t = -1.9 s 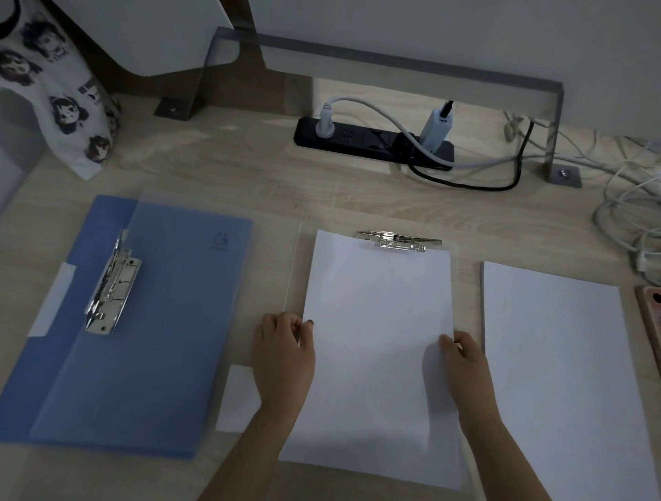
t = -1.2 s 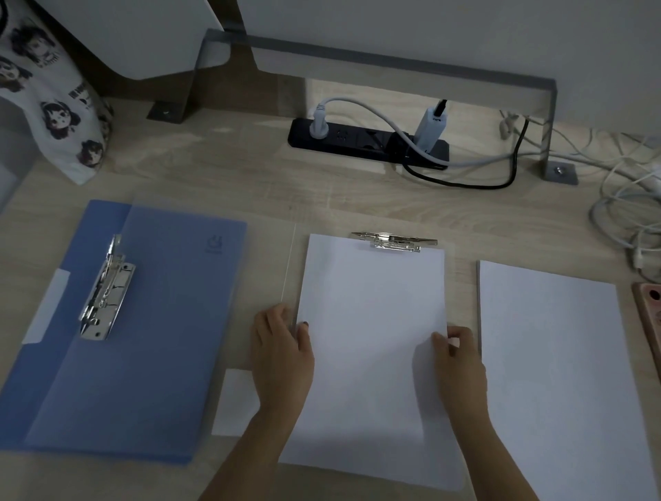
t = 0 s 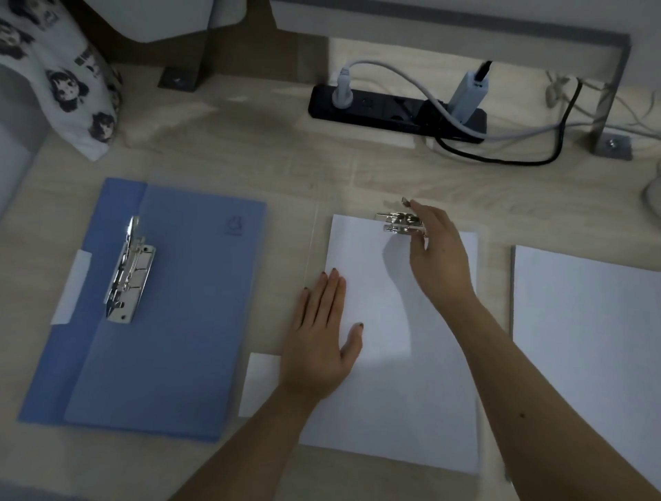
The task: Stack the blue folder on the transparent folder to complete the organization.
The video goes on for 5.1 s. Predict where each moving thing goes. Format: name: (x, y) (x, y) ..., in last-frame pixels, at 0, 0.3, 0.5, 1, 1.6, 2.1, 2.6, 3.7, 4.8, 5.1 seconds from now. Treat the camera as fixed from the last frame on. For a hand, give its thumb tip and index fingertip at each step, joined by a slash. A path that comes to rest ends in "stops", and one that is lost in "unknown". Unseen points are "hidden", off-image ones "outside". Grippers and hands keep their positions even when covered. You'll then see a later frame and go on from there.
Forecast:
transparent folder with metal clips: (283, 305) (283, 305) (283, 305) (283, 305) (283, 305) (283, 305) (283, 305) (283, 305) (288, 341) (291, 306)
stack of white paper: (599, 356) (599, 356) (599, 356) (599, 356) (599, 356) (605, 381) outside (207, 316) (212, 298) (200, 300)
left hand: (356, 322)/(338, 279) (355, 321)/(337, 279) (356, 321)/(338, 279) (356, 321)/(339, 277) (452, 350)/(445, 306) (542, 398)/(513, 343) (574, 353)/(527, 303) (61, 313)/(77, 298) (96, 314)/(119, 299) (95, 310)/(116, 295)
right hand: (420, 232)/(410, 198) (386, 230)/(395, 196) (371, 237)/(383, 203) (365, 241)/(385, 202) (614, 391)/(640, 372) outside/(658, 388) outside (267, 331)/(274, 307) (267, 324)/(277, 300) (256, 319)/(266, 302)

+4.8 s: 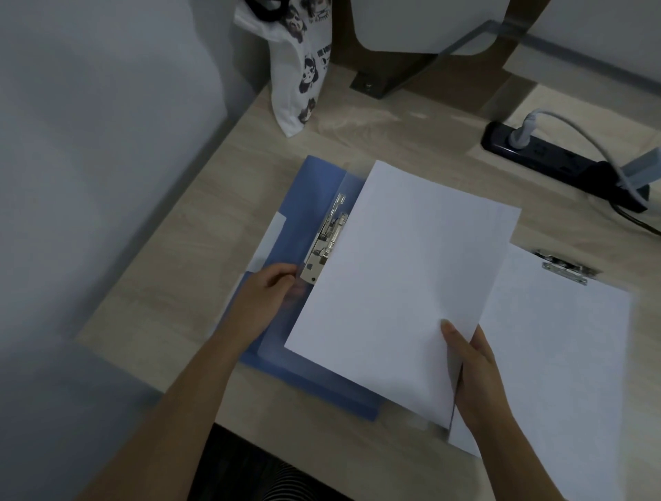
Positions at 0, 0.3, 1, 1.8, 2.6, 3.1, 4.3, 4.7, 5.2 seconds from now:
blue folder: (294, 243) (294, 243) (294, 243) (294, 243) (294, 243) (294, 243) (294, 243) (322, 280) (336, 290)
transparent folder with metal clips: (460, 346) (470, 315) (469, 319) (468, 320) (468, 318) (525, 335) (557, 372) stops
stack of white paper: (405, 287) (389, 285) (384, 292) (385, 293) (380, 296) (443, 309) hidden hidden hidden
left hand: (288, 272)/(304, 264) (290, 268)/(303, 260) (329, 207)/(335, 220) (317, 236)/(319, 265) (311, 270)/(310, 281) (376, 264)/(391, 280) (429, 326)/(408, 290) (281, 263)/(229, 245) (291, 263)/(277, 275)
right hand: (443, 324)/(444, 305) (429, 317)/(431, 304) (428, 326)/(429, 313) (428, 326)/(429, 312) (429, 325)/(440, 311) (434, 330)/(441, 303) (562, 378)/(566, 343) (406, 333)/(398, 325) (407, 299)/(413, 300)

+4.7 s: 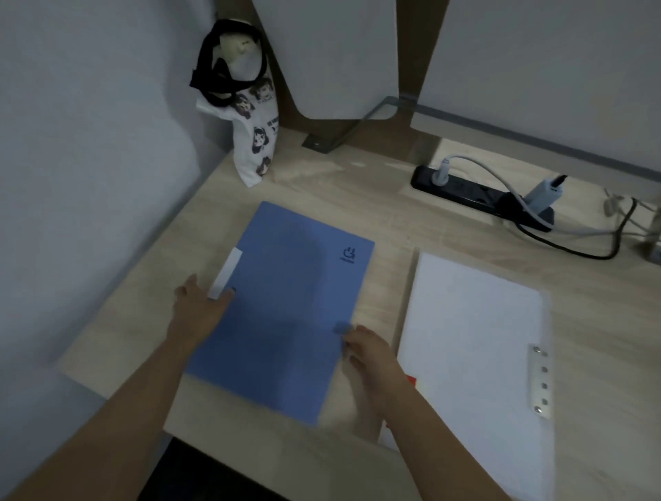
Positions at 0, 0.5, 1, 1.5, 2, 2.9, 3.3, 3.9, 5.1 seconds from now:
blue folder: (284, 308) (296, 316) (423, 324) (457, 362) (470, 358) (485, 323) (380, 280) (310, 243) (315, 229)
transparent folder with metal clips: (473, 372) (473, 372) (473, 372) (459, 341) (444, 308) (547, 255) hidden hidden hidden
left hand: (236, 289)/(194, 277) (241, 287)/(233, 301) (374, 297)/(362, 305) (436, 348)/(397, 323) (480, 365)/(441, 352) (429, 343)/(404, 306) (325, 255)/(328, 248) (267, 197)/(258, 197) (248, 265)/(261, 198)
right hand: (335, 341)/(333, 336) (337, 312)/(348, 315) (509, 349)/(504, 343) (539, 400)/(541, 398) (559, 394)/(541, 397) (554, 370)/(590, 336) (429, 300)/(438, 290) (342, 230)/(351, 253) (309, 313)/(330, 254)

